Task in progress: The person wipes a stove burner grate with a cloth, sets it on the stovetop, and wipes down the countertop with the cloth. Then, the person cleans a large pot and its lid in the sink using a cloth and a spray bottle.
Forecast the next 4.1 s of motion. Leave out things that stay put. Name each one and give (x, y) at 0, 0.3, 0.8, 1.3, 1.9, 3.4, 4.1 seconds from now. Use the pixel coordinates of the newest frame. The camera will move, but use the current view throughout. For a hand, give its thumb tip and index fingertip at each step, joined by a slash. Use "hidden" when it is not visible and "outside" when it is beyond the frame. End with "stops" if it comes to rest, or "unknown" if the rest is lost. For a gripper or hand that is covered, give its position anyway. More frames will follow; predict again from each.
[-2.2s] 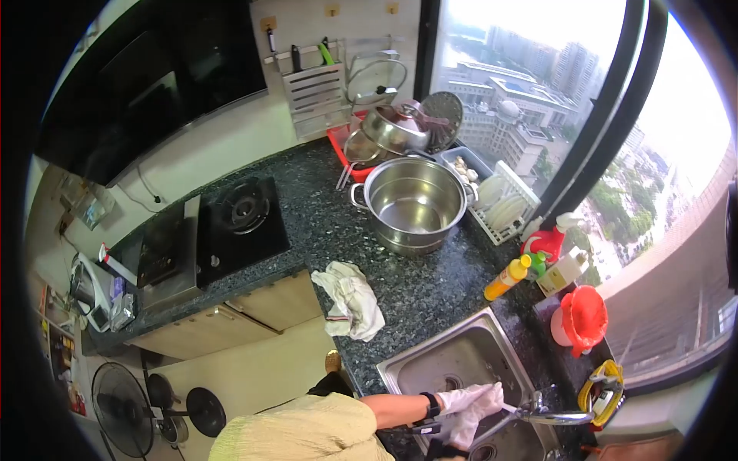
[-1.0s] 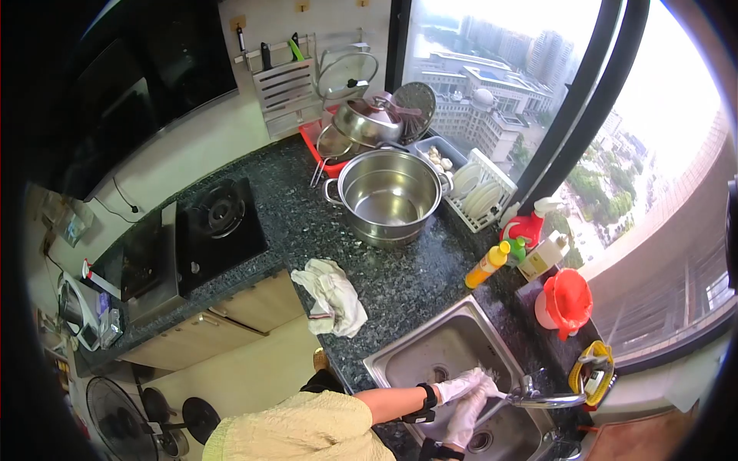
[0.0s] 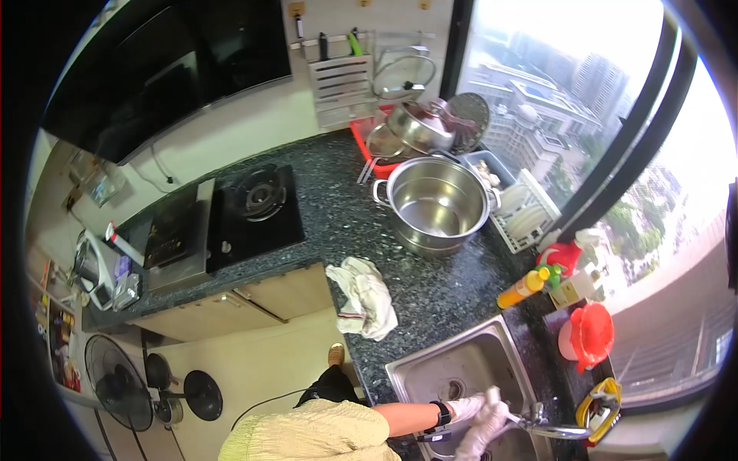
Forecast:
small white dishcloth: (485, 409) (488, 411) (496, 414) (493, 414) (476, 406) (466, 403) (421, 362)
left hand: (494, 414)/(492, 412) (484, 412)/(493, 406) (514, 409)/(512, 413) (504, 414)/(514, 407) (477, 391)/(482, 400) (472, 403)/(473, 406) (433, 347)/(430, 345)
right hand: (498, 402)/(494, 396) (498, 403)/(497, 404) (523, 415)/(527, 413) (539, 402)/(543, 398) (460, 409)/(489, 391) (497, 386)/(479, 390) (431, 365)/(428, 366)

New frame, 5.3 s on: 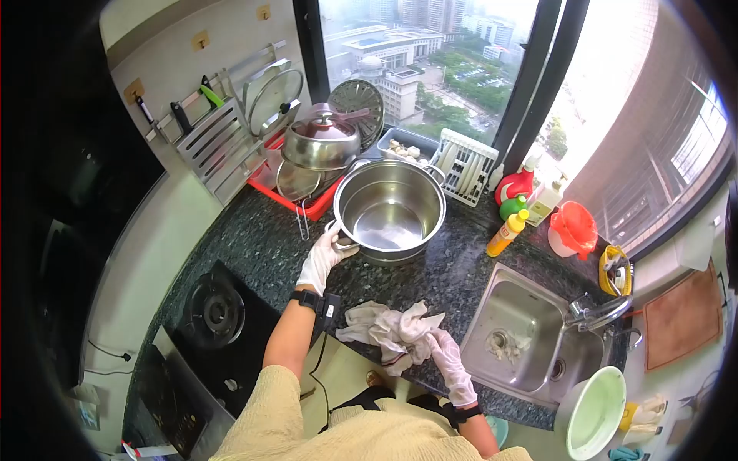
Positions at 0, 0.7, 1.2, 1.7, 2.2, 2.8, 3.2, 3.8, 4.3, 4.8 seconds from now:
large steel pot: (389, 210) (466, 254) (555, 337) (565, 334) (563, 332) (560, 327) (563, 329) (543, 331) stops
chrome faucet: (600, 313) (600, 313) (597, 312) (600, 311) (597, 310) (596, 310) (601, 310) (616, 314) stops
left hand: (340, 223)/(346, 224) (381, 261)/(395, 264) (514, 330)/(512, 341) (552, 334)/(549, 335) (558, 326)/(556, 325) (575, 310)/(570, 306) (572, 292)/(569, 311) (574, 298)/(567, 320) (569, 302)/(560, 322) (578, 289)/(566, 309)
right hand: (428, 337)/(428, 333) (527, 350)/(527, 344) (590, 313)/(584, 306) (585, 309)/(583, 296) (576, 302)/(577, 293) (572, 301)/(573, 292) (577, 299)/(577, 294) (546, 330)/(548, 323) (502, 340)/(502, 331) (527, 334)/(530, 322)

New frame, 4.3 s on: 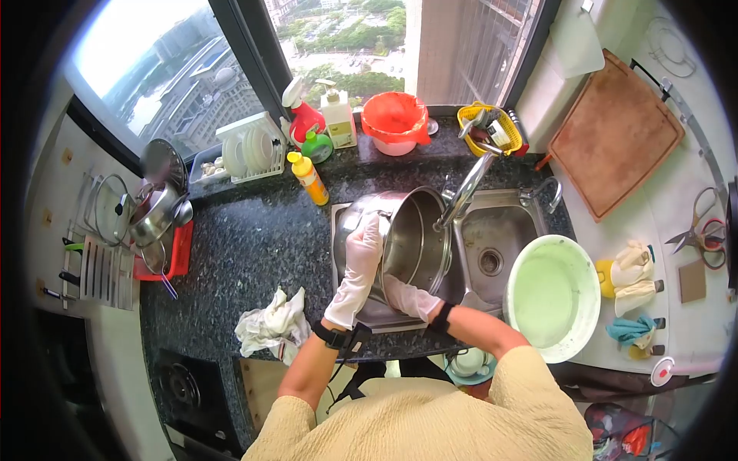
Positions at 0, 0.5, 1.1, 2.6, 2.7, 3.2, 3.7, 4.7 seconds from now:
large steel pot: (398, 248) (397, 255) (391, 250) (336, 246) (336, 242) (311, 257) (329, 279) (339, 276)
left hand: (372, 218)/(378, 246) (362, 202)/(358, 233) (387, 188)/(387, 212) (357, 326)/(337, 344) (360, 322)/(335, 342) (314, 295)/(299, 307) (384, 358)/(376, 371) (373, 362)/(368, 367)
right hand: (373, 280)/(369, 271) (400, 259)/(396, 245) (380, 290)/(371, 280) (425, 200)/(393, 208) (428, 194)/(391, 202) (417, 241)/(406, 241) (372, 288)/(368, 279) (403, 258)/(397, 245)

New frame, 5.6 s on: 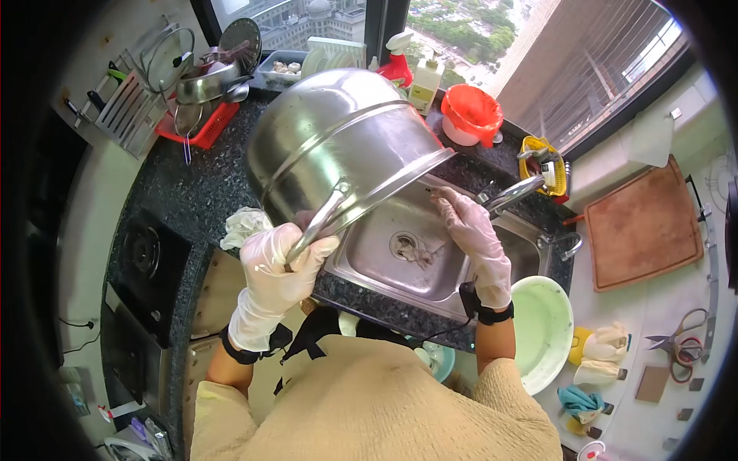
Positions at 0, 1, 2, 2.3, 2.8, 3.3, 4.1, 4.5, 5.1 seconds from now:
large steel pot: (343, 153) (339, 163) (244, 202) (206, 200) (198, 172) (196, 176) (240, 142) (245, 142) (242, 147)
small white dishcloth: (259, 216) (259, 216) (259, 216) (259, 216) (259, 216) (232, 217) (276, 229) stops
left hand: (338, 242)/(294, 262) (344, 259)/(314, 263) (218, 302)/(206, 300) (187, 285)/(182, 282) (159, 181)/(152, 191) (165, 183)/(164, 187) (172, 142)/(172, 141) (183, 145)/(186, 144) (186, 149)/(184, 152)
right hand: (441, 203)/(439, 194) (418, 233)/(420, 227) (353, 256)/(359, 243) (316, 246)/(324, 231) (284, 189)/(288, 170) (271, 242)/(271, 220) (278, 155)/(280, 155) (279, 145)/(287, 147) (275, 146)/(283, 150)

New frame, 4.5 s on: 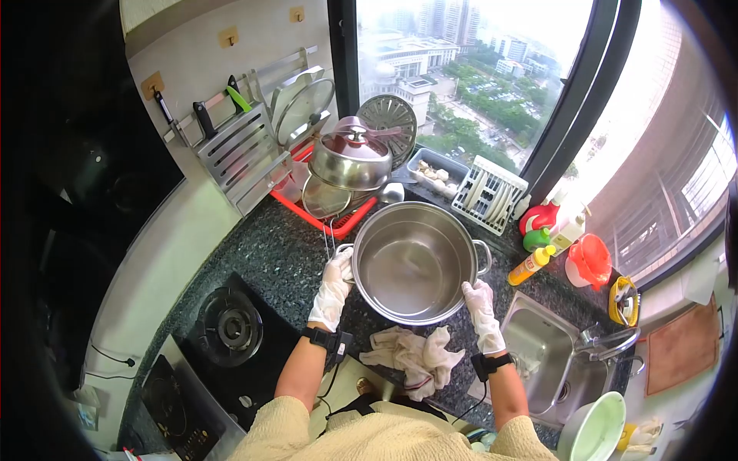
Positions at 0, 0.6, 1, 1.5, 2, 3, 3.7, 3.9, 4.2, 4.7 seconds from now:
domed steel and glass lid with red knob: (351, 157) (351, 157) (351, 157) (351, 157) (355, 159) (354, 159) (359, 160) (365, 164) (387, 182) (420, 255)
left hand: (348, 249)/(352, 249) (346, 252)/(345, 255) (335, 247)/(333, 253) (335, 147)/(324, 145) (363, 140)/(360, 134) (355, 137)/(353, 127) (357, 132)/(355, 124) (365, 136)/(364, 122) (397, 163)/(400, 143) (431, 236)/(438, 219)
right hand: (465, 284)/(467, 285) (459, 283)/(461, 286) (462, 281)/(460, 285) (488, 308)/(485, 308) (491, 342)/(490, 341) (475, 354)/(473, 353) (470, 353)/(467, 351) (467, 352)/(465, 349) (465, 350)/(463, 348) (475, 363)/(473, 359)

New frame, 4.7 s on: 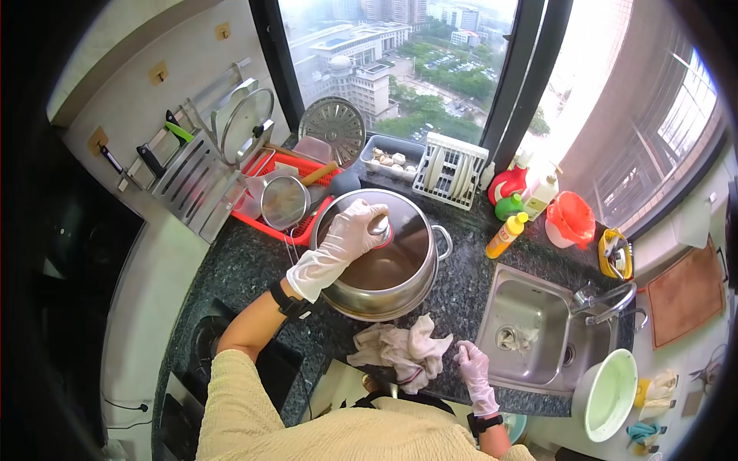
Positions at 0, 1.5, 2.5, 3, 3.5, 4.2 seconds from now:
domed steel and glass lid with red knob: (374, 252) (542, 337) (541, 332) (551, 329) (547, 318) (548, 324)
small white dishcloth: (420, 345) (420, 345) (420, 345) (419, 341) (486, 373) (555, 381)
left hand: (381, 231)/(384, 212) (562, 303)/(555, 290) (526, 329)/(529, 327) (543, 321)/(547, 316) (542, 307)/(547, 302) (542, 336)/(546, 322)
right hand: (463, 348)/(460, 344) (566, 370)/(566, 368) (565, 370)/(557, 367) (446, 366)/(455, 340) (512, 363)/(499, 358) (594, 373)/(587, 372)

